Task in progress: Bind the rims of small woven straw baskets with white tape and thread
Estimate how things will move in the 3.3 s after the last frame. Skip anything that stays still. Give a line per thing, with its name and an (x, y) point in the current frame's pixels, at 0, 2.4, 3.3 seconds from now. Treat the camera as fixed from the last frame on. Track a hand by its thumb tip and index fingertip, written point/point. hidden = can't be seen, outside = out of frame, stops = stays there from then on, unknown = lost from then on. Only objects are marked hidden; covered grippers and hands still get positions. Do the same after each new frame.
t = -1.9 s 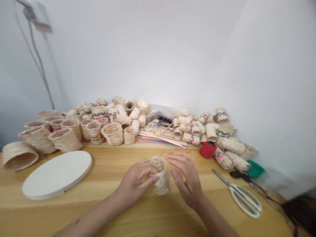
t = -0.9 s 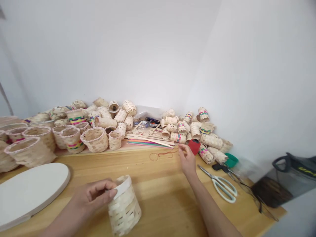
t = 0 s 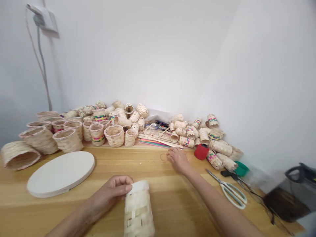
small woven straw basket with white-taped rim: (138, 211) (129, 211) (130, 226)
left hand: (133, 186)/(131, 191) (127, 187)/(123, 193) (117, 231)/(119, 235)
right hand: (166, 157)/(165, 157) outside/(243, 224) (171, 158)/(170, 158)

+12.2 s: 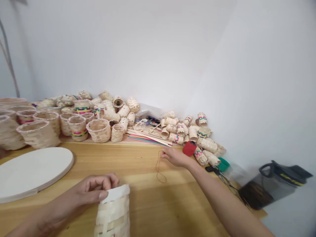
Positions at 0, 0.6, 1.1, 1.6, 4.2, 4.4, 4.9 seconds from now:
small woven straw basket with white-taped rim: (113, 212) (173, 197) (162, 201) (156, 199) (130, 179) (133, 175) (134, 170)
length of red thread: (160, 167) (166, 164) (168, 163) (165, 160) hidden hidden hidden
left hand: (108, 192)/(104, 200) (167, 176)/(161, 179) (156, 181)/(151, 185) (151, 181)/(146, 185) (137, 177)/(137, 182) (138, 170)/(138, 176) (132, 166)/(133, 173)
right hand: (162, 156)/(163, 158) (166, 162)/(163, 164) (176, 165)/(171, 170) (176, 153)/(175, 159) (182, 147)/(177, 146) (149, 153)/(144, 151) (141, 167)/(135, 160)

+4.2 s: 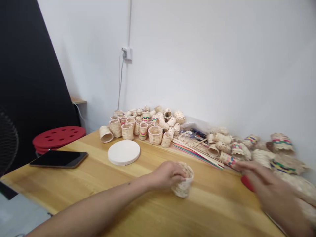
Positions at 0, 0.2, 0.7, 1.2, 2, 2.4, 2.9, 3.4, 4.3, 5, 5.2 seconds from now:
small woven straw basket with white-taped rim: (183, 180) (185, 178) (185, 175) (185, 180) (184, 173) (183, 171) (184, 173) (184, 173) (183, 172) (183, 166) (183, 167)
length of red thread: hidden hidden hidden hidden hidden hidden hidden hidden (202, 180) (187, 180) (186, 180)
left hand: (190, 181)/(188, 186) (191, 175)/(189, 182) (184, 169)/(184, 178) (183, 172)/(187, 176) (183, 171)/(184, 175) (181, 169)/(182, 173) (183, 173)/(185, 175) (184, 174)/(186, 177) (184, 174)/(185, 177) (184, 176)/(186, 180) (185, 177)/(185, 182)
right hand: (244, 169)/(237, 166) (201, 163)/(195, 161) (192, 174)/(187, 165) (189, 175)/(188, 178) (200, 165)/(194, 162) (191, 179)/(188, 178) (191, 181)/(186, 178) (191, 182)/(186, 179) (191, 182)/(185, 178) (188, 181)/(187, 185) (188, 181)/(187, 185)

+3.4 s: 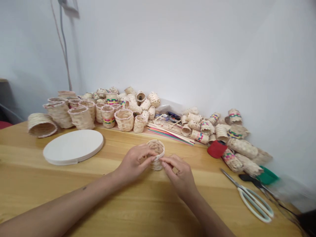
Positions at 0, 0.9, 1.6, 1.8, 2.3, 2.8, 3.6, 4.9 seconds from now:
small woven straw basket with white-taped rim: (156, 155) (155, 154) (154, 148) (154, 149) (153, 146) (155, 152) (170, 175) (158, 191)
length of red thread: hidden (175, 159) (159, 163) (159, 163) (161, 161) (164, 158) (179, 170) (180, 163)
left hand: (155, 157)/(158, 159) (155, 157)/(157, 160) (156, 160)/(158, 163) (156, 160)/(157, 165) (156, 160)/(157, 162) (161, 166)/(162, 166) (172, 188)/(170, 193) (164, 175)/(163, 179)
right hand: (164, 163)/(158, 162) (163, 164)/(157, 161) (160, 163)/(160, 167) (160, 163)/(160, 168) (160, 164)/(161, 159) (165, 161)/(163, 153) (188, 148)/(184, 153) (206, 142)/(199, 146)

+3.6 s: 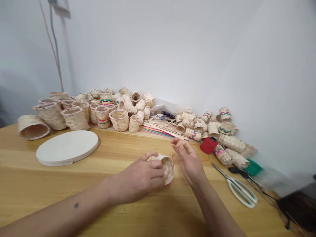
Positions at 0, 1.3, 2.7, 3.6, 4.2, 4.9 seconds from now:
small woven straw basket with white-taped rim: (163, 169) (141, 191) (146, 190) (142, 194) (139, 139) (174, 136)
length of red thread: (171, 165) (172, 158) (188, 171) (172, 160) (184, 150) (175, 148)
left hand: (165, 181)/(163, 186) (157, 169)/(156, 173) (154, 172)/(153, 175) (156, 177)/(156, 180) (144, 149)/(146, 154) (172, 161)/(175, 133)
right hand: (179, 144)/(177, 149) (193, 137)/(189, 141) (251, 139)/(251, 139) (180, 148)/(184, 154) (196, 130)/(189, 128) (183, 141)/(175, 138)

